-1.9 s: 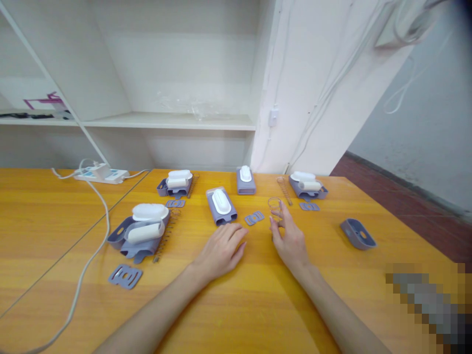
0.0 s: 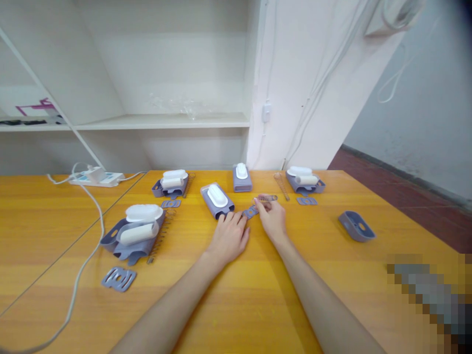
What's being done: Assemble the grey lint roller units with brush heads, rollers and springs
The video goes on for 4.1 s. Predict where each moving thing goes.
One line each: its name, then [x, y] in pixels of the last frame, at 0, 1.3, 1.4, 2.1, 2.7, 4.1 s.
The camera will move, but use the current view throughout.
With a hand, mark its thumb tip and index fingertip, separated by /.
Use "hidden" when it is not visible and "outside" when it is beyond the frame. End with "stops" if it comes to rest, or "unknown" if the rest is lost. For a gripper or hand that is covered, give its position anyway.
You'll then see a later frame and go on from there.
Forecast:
metal coil spring: [267, 199] [273, 188] [273, 191] [262, 199] [265, 200] [264, 203]
grey slotted plate: [250, 212] [253, 216] [251, 215] [237, 211] stops
left hand: [250, 229]/[250, 219] [247, 226]/[252, 222] [246, 226]/[252, 222] [240, 220]/[244, 208] [245, 225]/[244, 203] [234, 209]/[240, 208]
right hand: [256, 199]/[258, 198] [259, 201]/[262, 197] [258, 200]/[262, 199] [247, 205]/[255, 202] [247, 208]/[252, 203] [247, 205]/[252, 212]

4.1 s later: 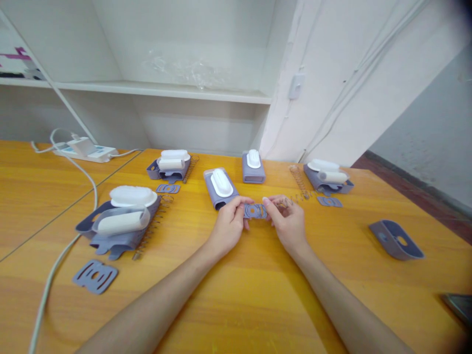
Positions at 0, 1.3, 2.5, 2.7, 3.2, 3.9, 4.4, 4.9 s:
metal coil spring: [288, 201] [284, 213] [287, 203] [286, 203] [289, 206] [287, 207] [280, 213] [279, 210]
grey slotted plate: [255, 211] [251, 209] [249, 207] stops
left hand: [246, 203]/[254, 203] [254, 206]/[254, 201] [251, 204]/[250, 196] [251, 203]/[250, 194] [254, 208]/[250, 192] stops
right hand: [265, 200]/[270, 209] [253, 213]/[254, 199] [257, 208]/[261, 199] [255, 208]/[259, 203] [258, 208]/[263, 200] [256, 208]/[260, 202] [253, 212]/[255, 201] [255, 212]/[254, 203]

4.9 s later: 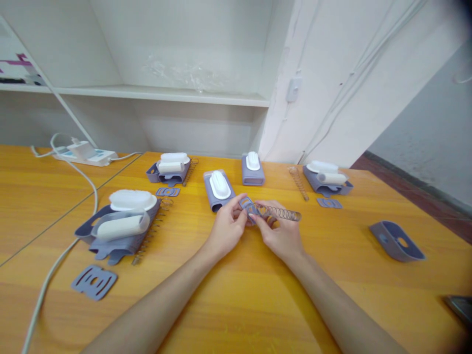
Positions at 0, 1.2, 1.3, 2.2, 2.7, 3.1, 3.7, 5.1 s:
metal coil spring: [279, 212] [271, 201] [273, 209] [244, 202] [254, 205] [257, 219] [273, 200] [284, 198]
grey slotted plate: [249, 207] [249, 208] [250, 209] [251, 212] [252, 216] [255, 218] [251, 212] [262, 213]
left hand: [252, 210]/[250, 196] [250, 213]/[250, 196] [251, 213]/[251, 196] [252, 212]/[251, 195] [253, 214]/[254, 199] [258, 218]/[256, 201] [254, 214]/[250, 195] [260, 222]/[255, 199]
right hand: [255, 215]/[254, 205] [253, 214]/[256, 212] [254, 214]/[255, 208] [258, 210]/[253, 206] [256, 212]/[254, 209] [260, 215]/[256, 209] [258, 214]/[254, 200] [269, 200]/[268, 201]

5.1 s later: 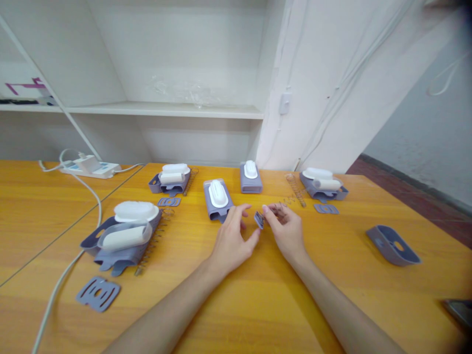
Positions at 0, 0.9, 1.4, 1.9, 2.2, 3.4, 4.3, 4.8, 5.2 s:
metal coil spring: [280, 206] [252, 198] [251, 195] [269, 201] [289, 202] [272, 198] [266, 203] [265, 207] [265, 209]
grey slotted plate: [259, 220] [245, 221] [244, 220] [249, 231] [297, 183] [280, 182] [271, 188] [270, 191] [272, 196]
grey oval end cap: [392, 246] [392, 246] [368, 244] [265, 241] [264, 239] [255, 227] stops
left hand: [257, 229]/[252, 207] [255, 222]/[251, 215] [255, 222]/[251, 216] [258, 238]/[255, 220] [272, 242]/[253, 212] [259, 233]/[253, 216] stops
right hand: [265, 208]/[265, 209] [340, 199]/[353, 196] [309, 205]/[316, 203] [274, 209]/[260, 188] [280, 198]/[281, 198] [255, 211]/[260, 212] [252, 216]/[259, 216] [257, 219]/[255, 218] [256, 220]/[257, 220]

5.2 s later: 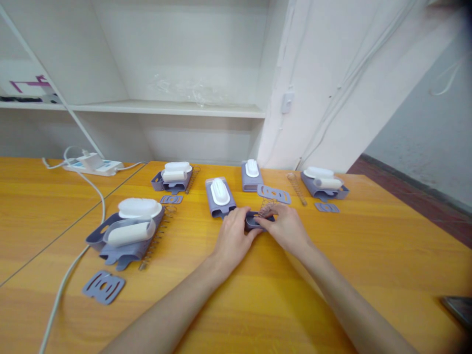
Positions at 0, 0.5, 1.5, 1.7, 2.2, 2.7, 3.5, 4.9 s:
metal coil spring: [267, 206] [268, 200] [269, 186] [275, 187] [275, 196] [274, 195] [273, 197] [270, 212]
grey slotted plate: [274, 194] [273, 185] [252, 171] [259, 172] [255, 191] [256, 192] [254, 195] hidden
grey oval end cap: [257, 221] [257, 221] [283, 209] [294, 209] [300, 207] [302, 207] [300, 209] [287, 214]
grey lint roller body with white brush head: [220, 197] [220, 197] [220, 197] [220, 195] [230, 204] [223, 208] [227, 218] [233, 216]
left hand: [259, 229]/[253, 212] [260, 228]/[254, 211] [242, 211]/[238, 205] [235, 207]/[223, 192] [245, 226]/[243, 200] [250, 224]/[236, 197] [257, 228]/[234, 206] [261, 230]/[244, 206]
right hand: [257, 218]/[259, 218] [256, 217]/[256, 213] [294, 197]/[286, 199] [305, 195]/[297, 199] [306, 192]/[301, 199] [306, 192]/[303, 198] [304, 193]/[301, 201] [284, 200]/[281, 196]

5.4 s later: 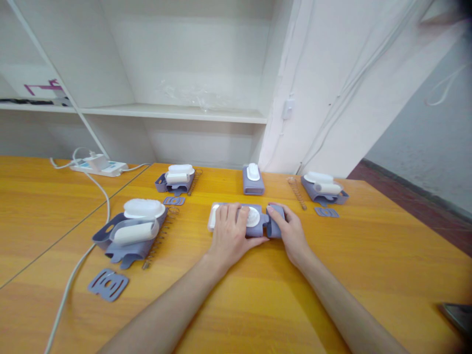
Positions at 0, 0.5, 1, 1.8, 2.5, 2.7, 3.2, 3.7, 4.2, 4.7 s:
grey oval end cap: [275, 221] [276, 220] [273, 220] [270, 224] [269, 224] [270, 223] [281, 226] [281, 231] [277, 234] [273, 224]
grey lint roller body with white brush head: [237, 219] [236, 219] [237, 220] [239, 222] [240, 221] [241, 220] [251, 221] [251, 224] [249, 224] [247, 221]
left hand: [265, 237]/[249, 211] [264, 236]/[248, 211] [265, 238]/[250, 212] [269, 244]/[256, 216] [269, 242]/[256, 216] [269, 240]/[254, 211] [258, 222]/[240, 201] [263, 230]/[243, 203] [259, 224]/[239, 201] [255, 217]/[236, 201]
right hand: [270, 208]/[268, 205] [271, 206]/[270, 206] [263, 211]/[266, 205] [260, 212]/[262, 210] [268, 209]/[263, 208] [270, 207]/[265, 204] [282, 203]/[270, 210] unknown

